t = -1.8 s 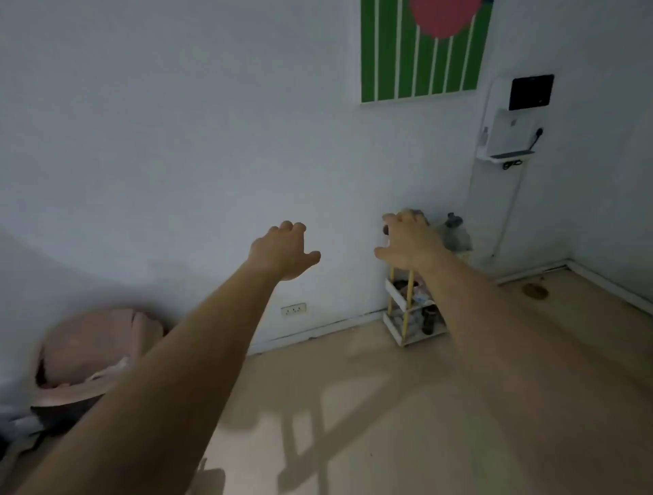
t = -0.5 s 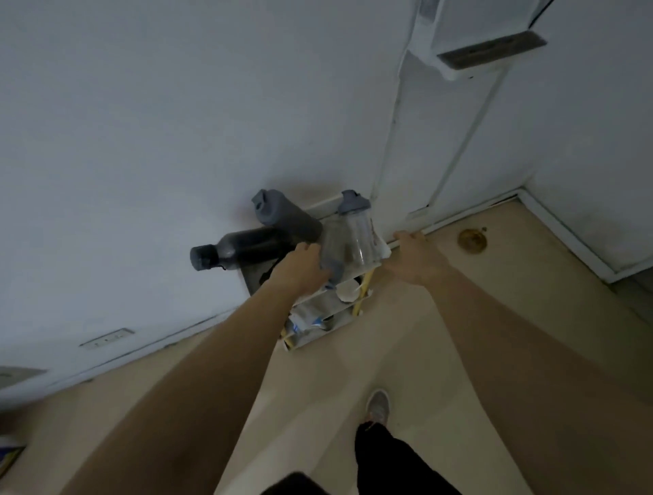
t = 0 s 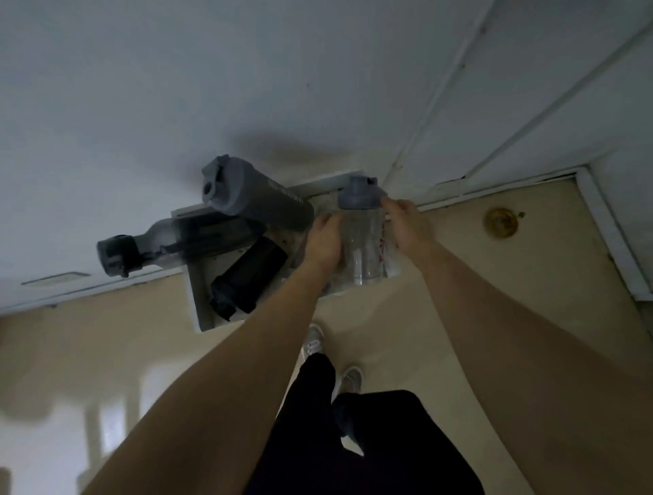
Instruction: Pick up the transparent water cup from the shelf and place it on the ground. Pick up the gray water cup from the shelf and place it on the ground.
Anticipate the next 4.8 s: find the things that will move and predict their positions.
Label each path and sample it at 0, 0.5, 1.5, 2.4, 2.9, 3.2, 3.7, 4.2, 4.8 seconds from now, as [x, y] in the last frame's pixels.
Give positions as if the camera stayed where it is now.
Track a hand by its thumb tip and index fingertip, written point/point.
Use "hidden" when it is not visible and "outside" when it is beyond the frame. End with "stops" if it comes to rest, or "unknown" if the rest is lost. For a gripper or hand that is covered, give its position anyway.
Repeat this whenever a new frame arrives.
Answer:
clear shaker cup with gray lid and red print: [362, 233] [368, 224] [378, 248] stops
clear shaker cup with gray lid: [300, 255] [300, 255] [300, 255] [311, 260] [287, 245] [294, 219] [301, 232] stops
gray shaker cup with white lettering: [257, 196] [257, 196] [257, 196] [257, 196] [257, 196] [257, 196] [257, 196] [243, 192] [337, 171]
left hand: [342, 216]/[345, 220] [341, 206]/[351, 210] [342, 253]/[338, 254] [274, 293]/[293, 289] [267, 262]/[287, 255] [277, 230]/[293, 230] [272, 245]/[274, 240] [219, 201]/[224, 204] [329, 153]/[316, 153]
right hand: [384, 199]/[388, 208] [381, 195]/[372, 206] [415, 249]/[404, 234] [314, 295]/[278, 250] [284, 267]/[264, 218] [297, 254]/[280, 186] [315, 253]/[285, 191] [249, 220]/[240, 166] [345, 199]/[331, 135]

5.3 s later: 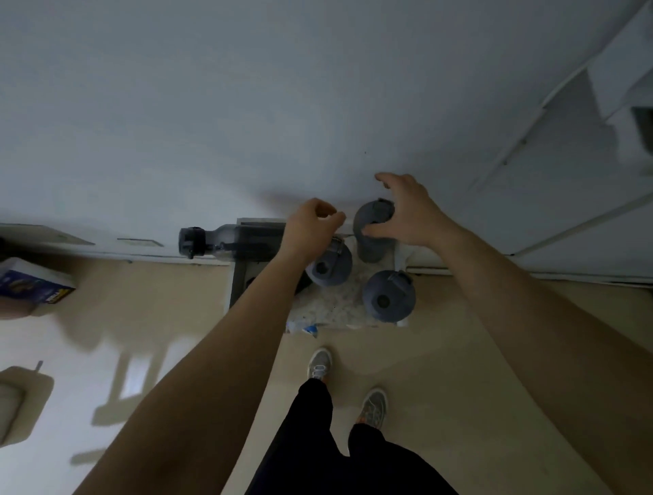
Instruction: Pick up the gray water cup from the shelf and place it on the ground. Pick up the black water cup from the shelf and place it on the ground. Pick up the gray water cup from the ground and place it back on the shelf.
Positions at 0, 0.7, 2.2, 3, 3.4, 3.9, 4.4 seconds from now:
tall smoky bottle with black cap: [239, 242] [238, 241] [251, 227] stops
small black shaker cup: [302, 283] [302, 283] [278, 286] [272, 280] hidden hidden hidden
left hand: [342, 213]/[334, 211] [196, 237]/[186, 234] [251, 287]/[246, 265] [257, 283]/[254, 259] [334, 242]/[328, 217] [387, 218]/[369, 217] [368, 201]/[353, 197]
right hand: [359, 234]/[377, 175] [219, 259]/[223, 220] [269, 280]/[258, 290] [276, 302]/[268, 313] [385, 242]/[381, 246] [388, 206]/[387, 218] [398, 206]/[414, 207]

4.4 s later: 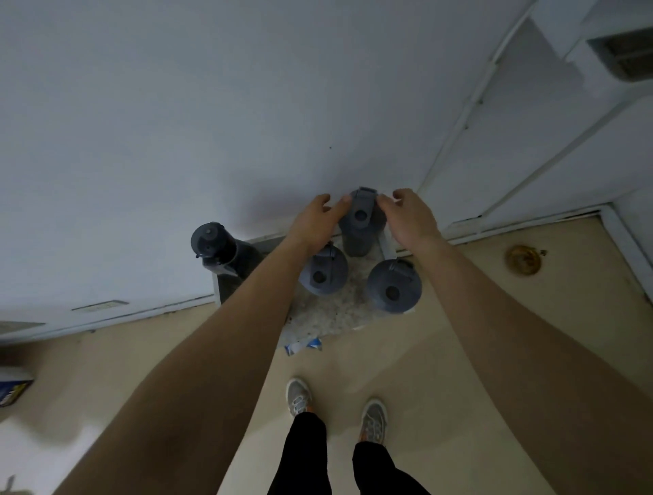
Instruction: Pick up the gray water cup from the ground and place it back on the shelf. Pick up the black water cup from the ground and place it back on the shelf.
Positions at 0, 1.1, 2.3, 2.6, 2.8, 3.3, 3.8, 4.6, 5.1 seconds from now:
clear shaker cup with gray lid and red print: [393, 287] [393, 287] [393, 287] [393, 287] [393, 287] [379, 269] [370, 269] stops
clear shaker cup with gray lid: [324, 272] [317, 231] [312, 233] stops
small black shaker cup: hidden [264, 318] [264, 318] [264, 318] [264, 318] [264, 318] [264, 318] [295, 304] [320, 287]
left hand: [349, 196]/[329, 196] [295, 234]/[294, 222] [303, 229]/[286, 224] [305, 253]/[302, 255] [348, 276]/[341, 280] [380, 264]/[365, 262] [360, 272]/[342, 271] [299, 294]/[287, 291] [321, 277]/[308, 276]
right hand: [380, 193]/[393, 192] [300, 234]/[329, 231] [320, 235]/[327, 239] [335, 249]/[331, 252] [419, 258]/[418, 251] [387, 256]/[387, 256] [407, 269]/[395, 276] [310, 291]/[317, 293] [334, 277]/[329, 283]

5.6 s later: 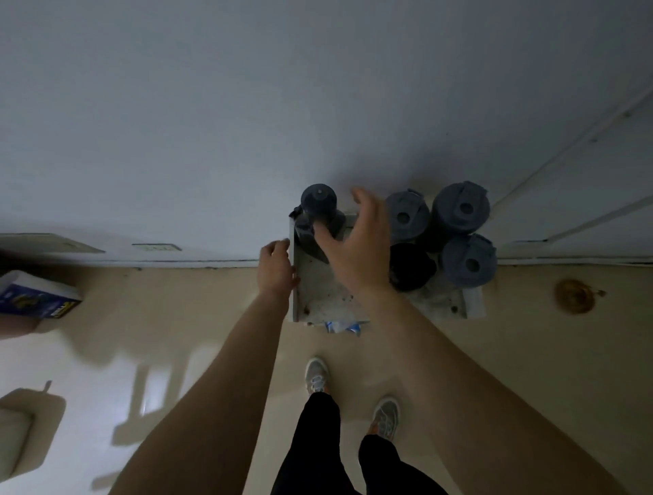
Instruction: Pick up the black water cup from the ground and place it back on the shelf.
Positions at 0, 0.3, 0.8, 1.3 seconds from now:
tall smoky bottle with black cap: [318, 219] [326, 220] [352, 215] [353, 215]
left hand: [286, 242]/[290, 242] [309, 227]/[315, 221] [334, 224]/[343, 224] [336, 221]/[338, 225]
right hand: [316, 224]/[346, 196] [313, 212]/[325, 179] [351, 215]/[349, 177] [354, 212]/[366, 165]

